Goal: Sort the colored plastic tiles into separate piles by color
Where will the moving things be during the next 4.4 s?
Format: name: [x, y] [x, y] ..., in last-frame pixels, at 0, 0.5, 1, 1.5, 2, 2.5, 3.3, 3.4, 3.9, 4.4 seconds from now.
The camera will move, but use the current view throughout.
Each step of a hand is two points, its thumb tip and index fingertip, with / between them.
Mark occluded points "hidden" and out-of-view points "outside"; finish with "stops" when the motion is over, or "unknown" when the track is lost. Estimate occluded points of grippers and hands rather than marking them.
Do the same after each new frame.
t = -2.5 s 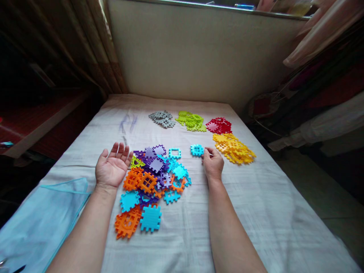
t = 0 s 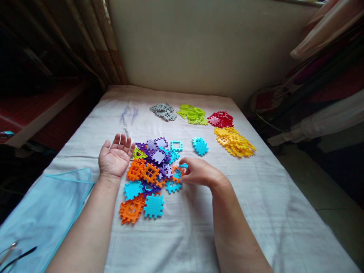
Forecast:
cyan open frame tile: [183, 169] [183, 169] [183, 170] [191, 158] [199, 152] [197, 152] [197, 152] [197, 152] hidden hidden
solid cyan square tile: [154, 206] [154, 206] [154, 206] [154, 206] [154, 206] [153, 208] [176, 176] [184, 163] [197, 153] [198, 152]
orange cutout tile: [178, 174] [163, 162] stops
right hand: [182, 180]/[178, 167] [183, 168]/[176, 161] [189, 175]/[182, 164] [193, 160]/[194, 159] [198, 153]/[199, 146] [163, 202]/[165, 198] [183, 171]/[188, 175] [191, 162]/[196, 167] [205, 154]/[206, 160] [182, 187]/[175, 168]

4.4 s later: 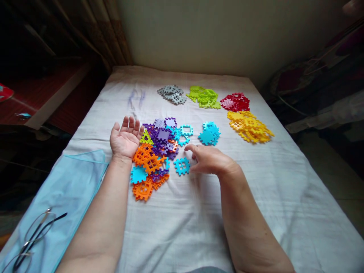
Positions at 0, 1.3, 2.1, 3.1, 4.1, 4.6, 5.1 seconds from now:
cyan four-pane window tile: [182, 166] [214, 144] [213, 143] [213, 143] hidden hidden hidden
solid cyan square tile: [139, 174] [139, 174] [139, 174] [159, 147] [218, 146] stops
right hand: [192, 170]/[185, 151] [221, 141]/[224, 145] [172, 158]/[172, 163] [164, 145]/[161, 148] unknown

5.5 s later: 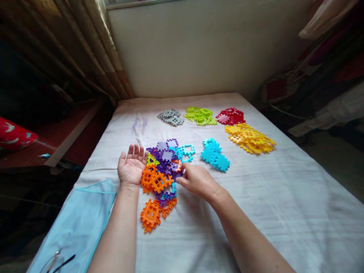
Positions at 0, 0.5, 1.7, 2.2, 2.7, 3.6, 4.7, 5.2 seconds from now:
cyan cutout tile: [171, 188] [171, 188] [212, 155] [211, 153] [211, 153] hidden hidden hidden
cyan open frame tile: [186, 158] [186, 158] [186, 158] [182, 158] [182, 163] [202, 158] [209, 160] [209, 160]
left hand: [124, 152]/[131, 146] [121, 150]/[132, 143] [124, 149]/[134, 144] [124, 149]/[133, 143] [124, 149]/[133, 144] [117, 153]/[125, 145] [112, 154]/[121, 147] [112, 154]/[121, 147]
right hand: [179, 178]/[180, 171] [179, 173]/[174, 172] [216, 152]/[215, 153] [187, 160]/[185, 159] [183, 169]/[183, 169] [195, 158]/[193, 156] [157, 164]/[159, 167] [150, 169]/[153, 162]

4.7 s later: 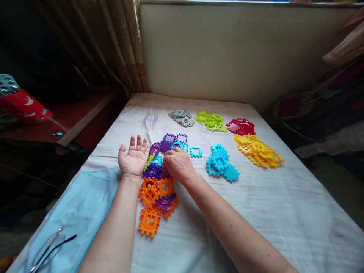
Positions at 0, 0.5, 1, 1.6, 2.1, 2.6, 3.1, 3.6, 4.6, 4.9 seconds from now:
cyan square tile: [159, 160] [157, 160] [209, 143] [219, 161] hidden hidden hidden hidden hidden hidden
cyan square frame tile: [196, 152] [196, 152] [196, 152] [196, 152] [195, 151] [206, 146] [211, 155] [216, 154] hidden hidden
cyan arch cutout tile: [178, 146] [178, 146] [178, 146] [178, 146] [178, 146] [178, 146] [178, 146] [177, 147] [205, 152] [218, 152]
right hand: [164, 160]/[166, 164] [157, 163]/[160, 157] [212, 144]/[208, 142] [233, 156]/[224, 152] [199, 158]/[196, 156] [208, 151]/[206, 151] [210, 153]/[209, 153] [183, 153]/[177, 147] [207, 155]/[203, 154] [187, 153]/[187, 148]

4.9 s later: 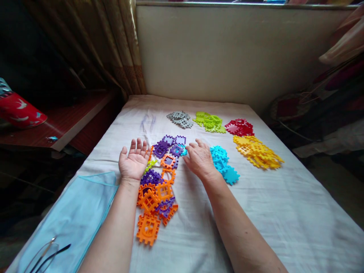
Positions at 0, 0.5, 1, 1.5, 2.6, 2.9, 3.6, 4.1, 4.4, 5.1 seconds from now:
cyan patterned tile: [183, 151] [183, 153] [205, 153] [205, 153] hidden hidden hidden hidden hidden hidden
pile of cyan tiles: [221, 163] [221, 163] [221, 163] [216, 160] [202, 141] stops
pile of mostly orange and purple tiles: [158, 187] [158, 187] [158, 187] [158, 187] [158, 187] [158, 187] [159, 188] [160, 196] [164, 200] [164, 203]
solid purple square tile: hidden hidden hidden hidden hidden hidden hidden [193, 169] [201, 171] [210, 167]
left hand: [125, 146]/[133, 141] [125, 146]/[133, 141] [125, 147]/[132, 141] [125, 147]/[132, 141] [126, 147]/[132, 141] [125, 148]/[132, 142] [138, 143]/[143, 140] [156, 149]/[160, 146] [157, 150]/[164, 149] [135, 147]/[143, 143]
right hand: [185, 156]/[186, 151] [185, 155]/[185, 149] [210, 152]/[211, 145] [210, 175]/[222, 156] [186, 148]/[187, 138] [186, 142]/[182, 134] [159, 161]/[160, 153] [188, 176]/[184, 167] [206, 176]/[205, 166] [209, 170]/[211, 162]

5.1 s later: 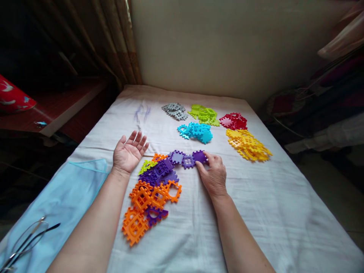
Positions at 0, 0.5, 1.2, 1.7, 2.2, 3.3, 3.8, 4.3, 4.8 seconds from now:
pile of mostly orange and purple tiles: [153, 190] [153, 188] [162, 172] [158, 172] stops
solid purple square tile: [200, 158] [208, 157] [207, 158] [217, 161] [221, 165] stops
purple cutout tile: [155, 215] [155, 215] [155, 215] [155, 215] [155, 215] [220, 154] [216, 158] hidden hidden
purple window tile: [188, 162] [188, 162] [188, 162] [188, 162] [188, 162] [188, 162] [188, 162] [196, 166] [216, 163]
left hand: [126, 135]/[134, 132] [150, 181]/[151, 159] [157, 174]/[156, 156] [123, 146]/[129, 142] [125, 145]/[134, 145] [129, 146]/[138, 146] stops
right hand: [198, 161]/[202, 153] [206, 158]/[209, 155] [208, 162]/[208, 161] [215, 161]/[214, 162] [185, 181]/[182, 178] [220, 157]/[224, 158] [210, 158]/[214, 150] [194, 163]/[196, 160] [213, 159]/[219, 154]

